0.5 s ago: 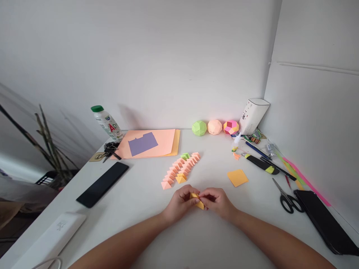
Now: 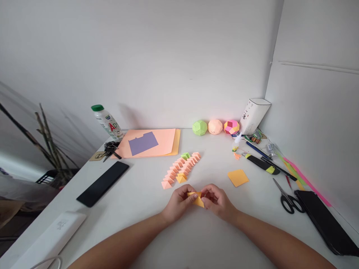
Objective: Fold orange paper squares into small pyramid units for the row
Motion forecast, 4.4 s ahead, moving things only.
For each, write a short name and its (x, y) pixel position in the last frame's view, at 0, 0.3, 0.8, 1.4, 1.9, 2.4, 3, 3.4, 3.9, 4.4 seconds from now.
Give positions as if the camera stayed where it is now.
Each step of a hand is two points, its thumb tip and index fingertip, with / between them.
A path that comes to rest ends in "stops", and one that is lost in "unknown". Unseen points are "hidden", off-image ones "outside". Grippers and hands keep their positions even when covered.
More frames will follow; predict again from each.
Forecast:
left hand: (197, 194)/(194, 197) (198, 195)/(201, 196) (199, 196)/(205, 198) (198, 196)/(202, 196) (198, 195)/(204, 198) (197, 196)/(203, 197) (197, 196)/(198, 200) (197, 193)/(190, 205) (199, 196)/(193, 204) (192, 188)/(190, 202)
right hand: (202, 199)/(202, 196) (201, 197)/(201, 199) (202, 197)/(205, 202) (201, 197)/(203, 199) (201, 196)/(203, 198) (201, 195)/(202, 196) (200, 197)/(202, 202) (202, 196)/(203, 202) (202, 196)/(206, 204) (204, 194)/(207, 200)

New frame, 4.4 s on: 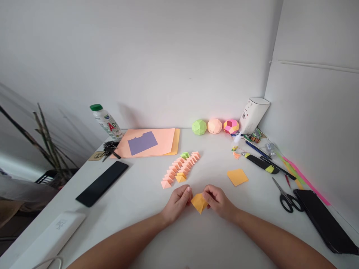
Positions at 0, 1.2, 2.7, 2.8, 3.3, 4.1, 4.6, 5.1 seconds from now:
folded orange paper piece: (199, 203) (198, 194) (198, 198) stops
left hand: (192, 188)/(189, 201) (197, 194)/(194, 197) (198, 198)/(201, 192) (199, 198)/(201, 191) (199, 199)/(201, 192) (199, 198)/(200, 194) (200, 199)/(200, 200) (200, 199)/(201, 202)
right hand: (203, 194)/(206, 200) (203, 193)/(201, 196) (202, 195)/(200, 193) (201, 195)/(200, 193) (202, 196)/(199, 194) (202, 195)/(199, 194) (201, 197)/(201, 199) (201, 198)/(201, 200)

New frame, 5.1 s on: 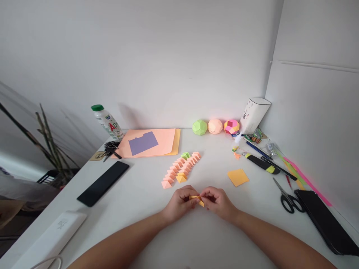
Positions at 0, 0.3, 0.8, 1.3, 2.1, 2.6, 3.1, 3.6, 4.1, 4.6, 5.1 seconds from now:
left hand: (200, 200)/(201, 203) (198, 197)/(202, 199) (197, 196)/(202, 200) (197, 196)/(202, 198) (199, 197)/(198, 203) (199, 197)/(189, 209) (199, 197)/(197, 203) (193, 197)/(197, 201) (190, 193)/(191, 200) stops
right hand: (202, 198)/(202, 201) (201, 199)/(200, 195) (201, 197)/(199, 194) (201, 197)/(201, 199) (202, 200)/(203, 203) (203, 199)/(205, 210) (202, 199)/(202, 206) (203, 198)/(197, 199) (200, 203)/(196, 197) (202, 198)/(198, 199) (200, 207)/(199, 199)

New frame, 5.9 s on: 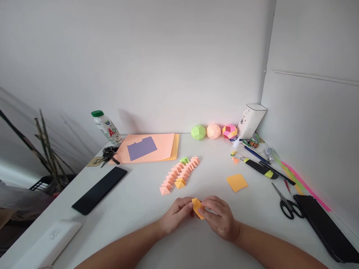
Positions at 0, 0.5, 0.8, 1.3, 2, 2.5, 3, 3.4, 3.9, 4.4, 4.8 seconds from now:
folded orange paper piece: (198, 208) (197, 209) (197, 206) (199, 202) (199, 203) (198, 204) (198, 203) (198, 203) stops
left hand: (195, 202)/(199, 215) (198, 202)/(198, 211) (199, 201)/(199, 209) (199, 206)/(204, 209) (197, 202)/(201, 208) (197, 203)/(202, 210) (199, 206)/(198, 213) (200, 206)/(197, 214) (199, 203)/(195, 210) stops
right hand: (205, 210)/(198, 212) (203, 211)/(197, 217) (203, 210)/(196, 213) (200, 204)/(202, 210) (200, 203)/(201, 205) (199, 204)/(202, 206) (200, 203)/(204, 206) (200, 203)/(204, 206) (201, 206)/(204, 208) (201, 204)/(203, 205) (202, 202)/(204, 207)

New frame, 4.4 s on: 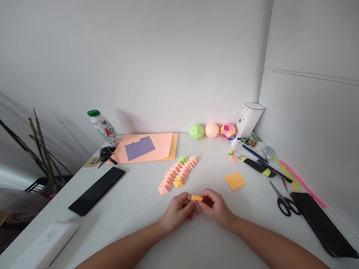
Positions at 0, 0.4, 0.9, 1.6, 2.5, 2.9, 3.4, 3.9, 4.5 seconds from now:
left hand: (197, 199)/(193, 206) (196, 201)/(192, 208) (195, 198)/(188, 206) (197, 202)/(190, 209) (194, 196)/(195, 203) (195, 197)/(194, 207) (197, 201)/(203, 202) (197, 202)/(203, 202) (194, 206)/(199, 196)
right hand: (200, 202)/(202, 203) (200, 201)/(203, 205) (200, 199)/(204, 202) (199, 203)/(202, 207) (201, 204)/(206, 207) (202, 206)/(202, 209) (199, 206)/(196, 210) (201, 202)/(201, 202) (199, 206)/(203, 209)

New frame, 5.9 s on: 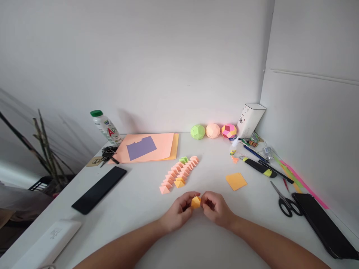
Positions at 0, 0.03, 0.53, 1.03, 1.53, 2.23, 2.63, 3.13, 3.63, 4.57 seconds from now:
left hand: (197, 209)/(200, 197) (197, 209)/(200, 197) (195, 210)/(201, 196) (198, 209)/(201, 196) (198, 202)/(199, 203) (195, 199)/(201, 199) (196, 207)/(200, 194) (197, 202)/(200, 194) (197, 206)/(204, 198) (197, 207)/(203, 198)
right hand: (205, 209)/(206, 208) (205, 209)/(205, 207) (200, 207)/(207, 211) (200, 208)/(200, 203) (203, 203)/(198, 204) (201, 208)/(195, 209) (201, 208)/(196, 210) (200, 205)/(195, 207) (199, 206)/(199, 209) (199, 207)/(202, 200)

